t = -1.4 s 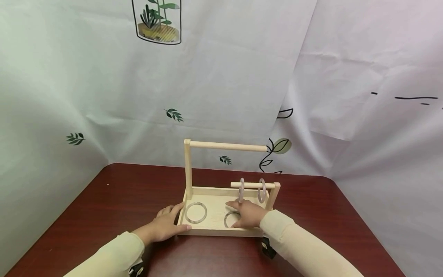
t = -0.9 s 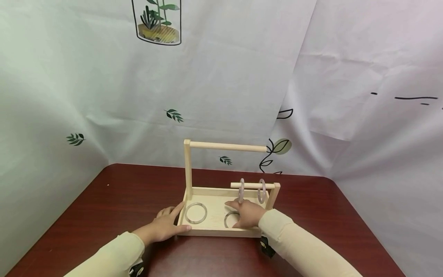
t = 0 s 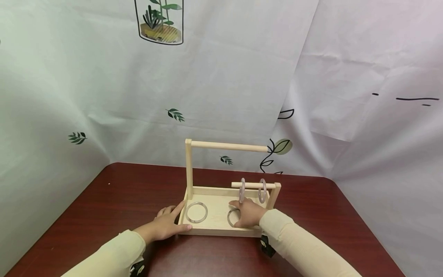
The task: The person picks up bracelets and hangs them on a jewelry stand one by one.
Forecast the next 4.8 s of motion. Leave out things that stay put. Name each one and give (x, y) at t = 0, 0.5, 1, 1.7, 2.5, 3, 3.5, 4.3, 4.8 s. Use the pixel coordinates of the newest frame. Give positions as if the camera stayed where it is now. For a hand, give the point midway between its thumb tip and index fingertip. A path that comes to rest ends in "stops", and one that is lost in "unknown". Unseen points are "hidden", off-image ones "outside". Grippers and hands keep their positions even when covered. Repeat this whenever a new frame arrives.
translucent pale bangle: (237, 219) (237, 219) (236, 218) (234, 217) (233, 219) (239, 222) (243, 223) (247, 219) (252, 194)
right hand: (229, 218) (229, 222) (228, 219) (226, 218) (225, 219) (232, 222) (236, 225) (240, 219) (245, 193)

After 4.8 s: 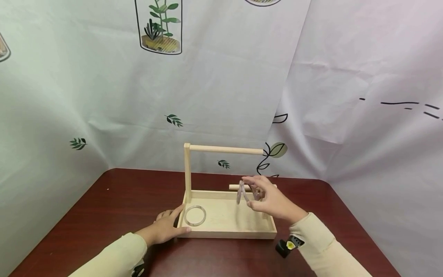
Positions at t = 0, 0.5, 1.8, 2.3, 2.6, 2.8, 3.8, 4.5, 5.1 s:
translucent pale bangle: (249, 194) (253, 178) (263, 153) (262, 153) (260, 154) (258, 154) (252, 156) (248, 157) (242, 158)
right hand: (242, 194) (247, 175) (262, 147) (260, 147) (258, 148) (256, 149) (250, 150) (246, 151) (238, 153)

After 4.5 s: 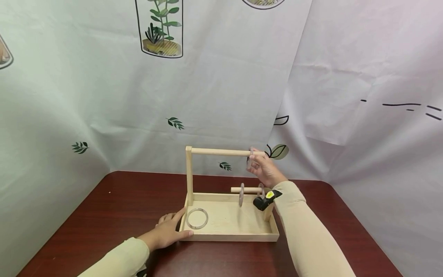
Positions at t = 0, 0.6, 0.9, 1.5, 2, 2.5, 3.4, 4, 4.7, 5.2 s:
translucent pale bangle: (250, 159) (243, 160) (238, 160) (230, 159) (223, 158) (217, 158) (207, 158) stops
right hand: (248, 153) (239, 155) (235, 155) (227, 154) (219, 152) (212, 153) (201, 155) (201, 154) (201, 155) (204, 158)

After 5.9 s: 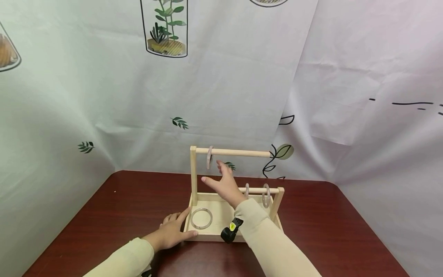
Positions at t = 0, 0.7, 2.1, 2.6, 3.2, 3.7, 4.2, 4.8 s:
right hand: (206, 170) (199, 192) (196, 216) (197, 220) (197, 221) (197, 221) (198, 224) (197, 227)

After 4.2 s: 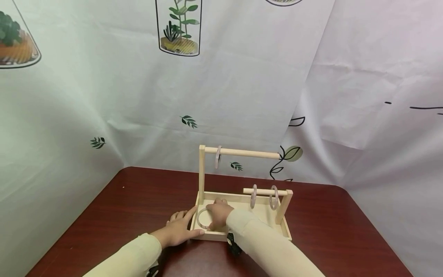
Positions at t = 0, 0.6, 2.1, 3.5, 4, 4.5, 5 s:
translucent pale bangle: (208, 219) (207, 219) (211, 205) (223, 192) (232, 185) (246, 176) (260, 169)
right hand: (204, 223) (204, 226) (206, 209) (219, 196) (228, 186) (242, 177) (256, 171)

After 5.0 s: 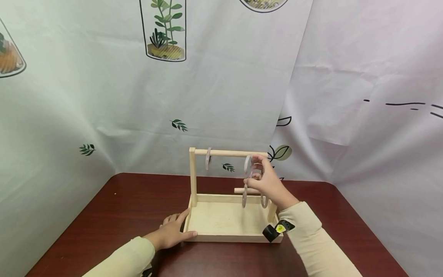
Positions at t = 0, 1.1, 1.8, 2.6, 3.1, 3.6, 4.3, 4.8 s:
translucent pale bangle: (248, 168) (270, 162) (265, 159) (260, 160) (255, 160) (249, 160) (242, 160) (240, 160)
right hand: (245, 170) (268, 163) (264, 159) (256, 160) (252, 163) (245, 162) (238, 162) (237, 162)

